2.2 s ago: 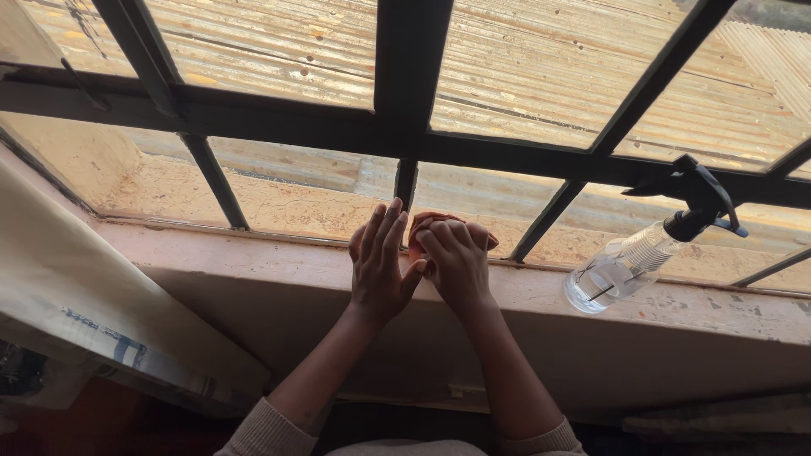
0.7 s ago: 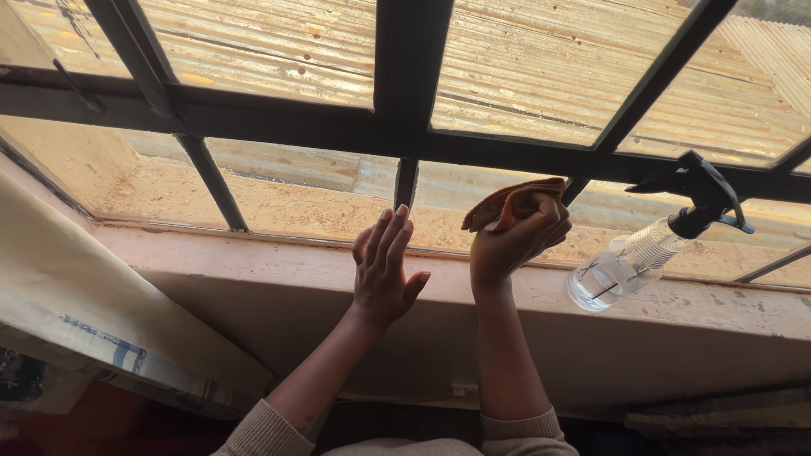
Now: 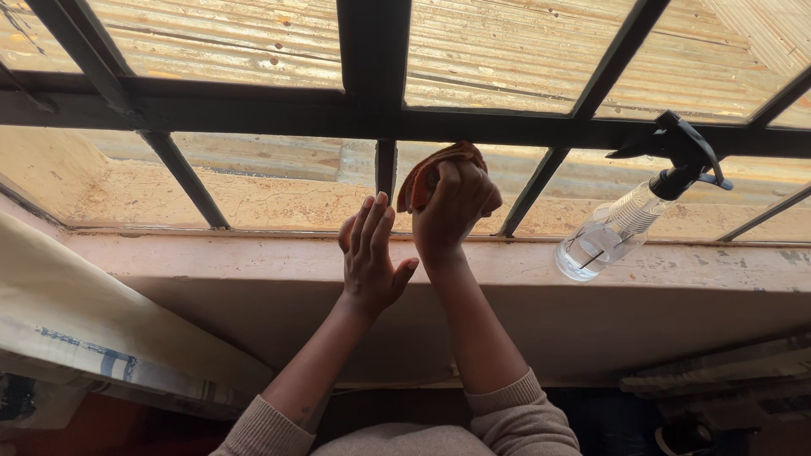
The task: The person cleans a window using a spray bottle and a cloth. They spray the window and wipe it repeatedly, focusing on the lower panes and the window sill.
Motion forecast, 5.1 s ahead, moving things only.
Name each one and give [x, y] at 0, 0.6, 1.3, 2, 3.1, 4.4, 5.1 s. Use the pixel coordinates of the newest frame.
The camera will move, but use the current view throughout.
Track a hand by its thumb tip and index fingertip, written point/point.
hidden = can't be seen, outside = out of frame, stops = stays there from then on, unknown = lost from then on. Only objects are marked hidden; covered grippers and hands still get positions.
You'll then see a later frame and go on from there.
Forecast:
orange and grey striped cloth: [437, 170] [496, 163] [462, 245] [459, 264] [466, 253] [453, 186] [428, 184]
left hand: [417, 258]/[388, 209] [432, 255]/[411, 212] [427, 250]/[420, 212] [417, 227]/[429, 251] [423, 235]/[414, 227] [413, 220]/[420, 193] [369, 202]/[386, 179]
right hand: [421, 172]/[436, 162] [491, 163]/[519, 157] [470, 236]/[480, 222] [506, 236]/[475, 231] [492, 246]/[498, 234] [467, 203]/[452, 175] [397, 205]/[387, 183]

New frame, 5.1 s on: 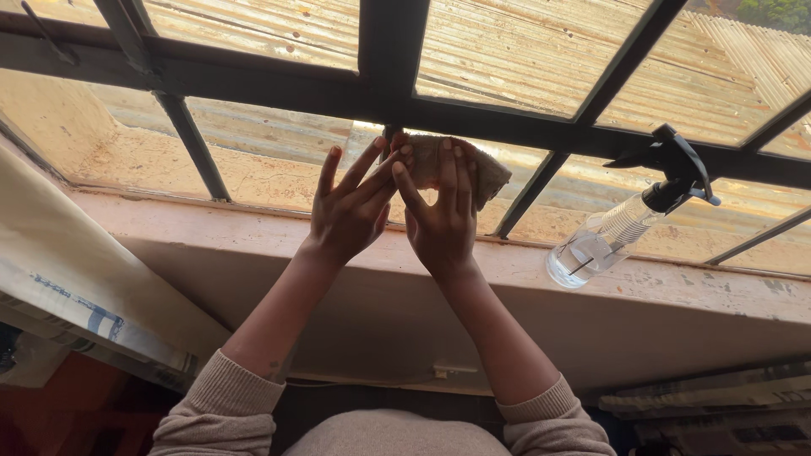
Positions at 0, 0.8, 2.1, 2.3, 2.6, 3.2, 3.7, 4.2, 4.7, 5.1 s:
orange and grey striped cloth: [450, 167] [499, 178] [490, 201] [508, 179] [474, 204] [480, 198] [481, 217] [451, 215] [437, 200] [460, 160]
left hand: [390, 179]/[410, 158] [350, 192]/[324, 154] [375, 207]/[363, 172] [378, 209]/[368, 176] [380, 208]/[367, 174] [373, 215]/[366, 177] [376, 210]/[367, 176] stops
right hand: [416, 186]/[411, 161] [486, 191]/[469, 166] [449, 223]/[452, 217] [477, 178]/[476, 174] [442, 224]/[437, 215] [433, 221]/[437, 221] [462, 225]/[445, 220] [437, 224]/[419, 214] [428, 214]/[418, 191] [458, 180]/[453, 159]

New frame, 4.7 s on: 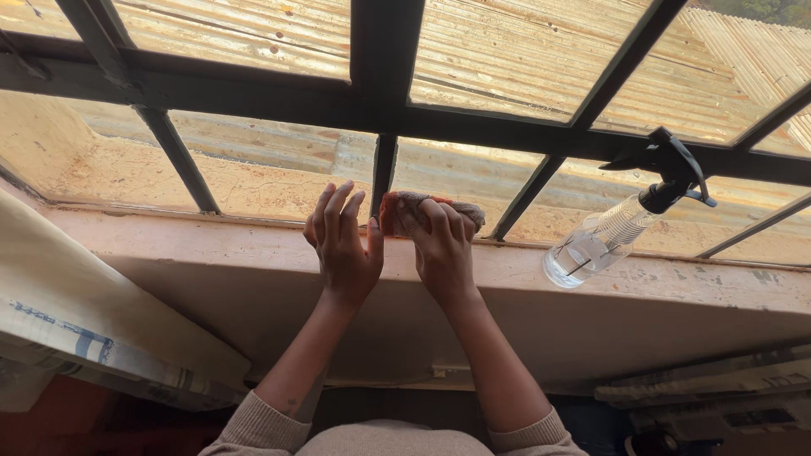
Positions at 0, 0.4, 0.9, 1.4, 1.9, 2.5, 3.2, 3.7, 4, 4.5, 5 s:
orange and grey striped cloth: [428, 213] [449, 172] [445, 176] [484, 175] [461, 169] [402, 166] [517, 185] [423, 206] [473, 180] [465, 169] [481, 166]
left hand: [372, 222]/[360, 195] [368, 222]/[359, 195] [363, 222]/[356, 195] [361, 223]/[363, 198] [369, 225]/[369, 201] [368, 228]/[370, 203] [370, 230]/[373, 208] [371, 231]/[373, 207] [374, 230]/[377, 208] stops
right hand: [420, 226]/[410, 204] [448, 192]/[443, 172] [443, 186]/[438, 171] [487, 186]/[485, 167] [465, 177]/[456, 159] [407, 182]/[389, 161] [506, 199]/[520, 168] [437, 220]/[422, 195] [472, 193]/[472, 168] [462, 179]/[461, 164] [475, 170]/[478, 161]

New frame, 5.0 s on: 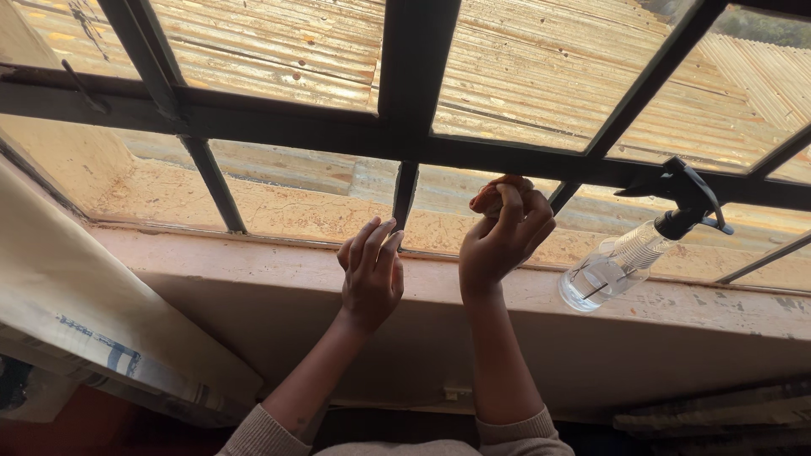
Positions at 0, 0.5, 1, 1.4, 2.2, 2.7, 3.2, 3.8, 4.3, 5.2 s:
orange and grey striped cloth: [499, 194] [485, 201] [501, 206] [468, 240] [427, 227] [436, 194] [467, 189] [485, 192] [540, 198] [411, 177]
left hand: [395, 255]/[399, 234] [393, 253]/[397, 231] [391, 252]/[397, 232] [370, 266]/[381, 250] [376, 279]/[383, 269] [391, 280]/[400, 270] [383, 280]/[391, 270] stops
right hand: [493, 197]/[497, 189] [480, 201]/[477, 197] [493, 202]/[485, 200] [441, 251]/[432, 245] [423, 235]/[410, 229] [436, 200]/[426, 190] [467, 192]/[457, 184] [499, 204]/[492, 184] [538, 208]/[548, 181] [420, 181]/[414, 164]

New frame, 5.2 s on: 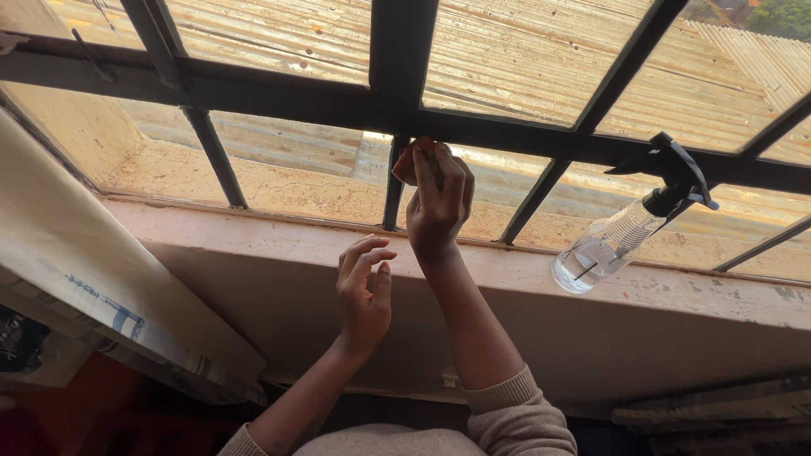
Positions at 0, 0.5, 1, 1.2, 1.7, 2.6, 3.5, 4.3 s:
orange and grey striped cloth: [416, 161] [449, 220] [477, 291] [471, 295] [432, 277] [280, 282] [300, 269] [275, 271]
clear spray bottle with black trigger: [625, 228] [625, 228] [625, 228] [625, 228] [633, 234] [333, 365] [349, 368] [322, 334]
left hand: [384, 264]/[392, 257] [389, 272]/[397, 264] [465, 278]/[464, 247] [464, 273]/[479, 267] [419, 252]/[428, 249] [264, 262]/[274, 244] [278, 244]/[305, 231] [249, 249]/[269, 235]
right hand: [424, 165]/[418, 148] [428, 229]/[422, 220] [489, 279]/[485, 256] [480, 285]/[482, 260] [637, 205]/[677, 189] [353, 327]/[350, 300] [319, 326]/[335, 324] [325, 288]/[332, 285]

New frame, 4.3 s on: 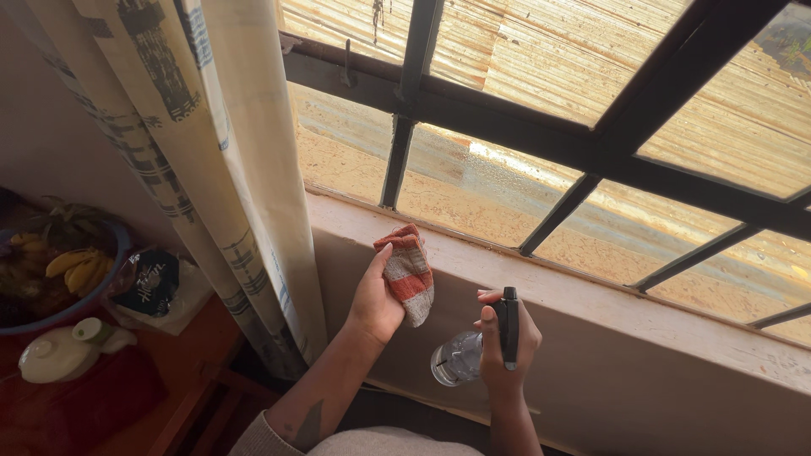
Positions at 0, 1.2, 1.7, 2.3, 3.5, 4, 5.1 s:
orange and grey striped cloth: [407, 272] [406, 275] [424, 283] [516, 264] [495, 278] [477, 277] [447, 206]
clear spray bottle with black trigger: [479, 347] [483, 363] [513, 363] [669, 272] [650, 261] stops
left hand: [388, 247]/[404, 237] [390, 248]/[402, 242] [407, 254]/[420, 245] [492, 232]/[509, 221] [475, 243]/[496, 240] [451, 229]/[449, 218] [394, 219]/[375, 184]
right hand: [486, 302]/[484, 300] [494, 310]/[492, 311] [535, 315]/[525, 300] [747, 216]/[711, 203] [680, 290]/[668, 285] [505, 261]/[498, 250] [447, 207]/[450, 194]

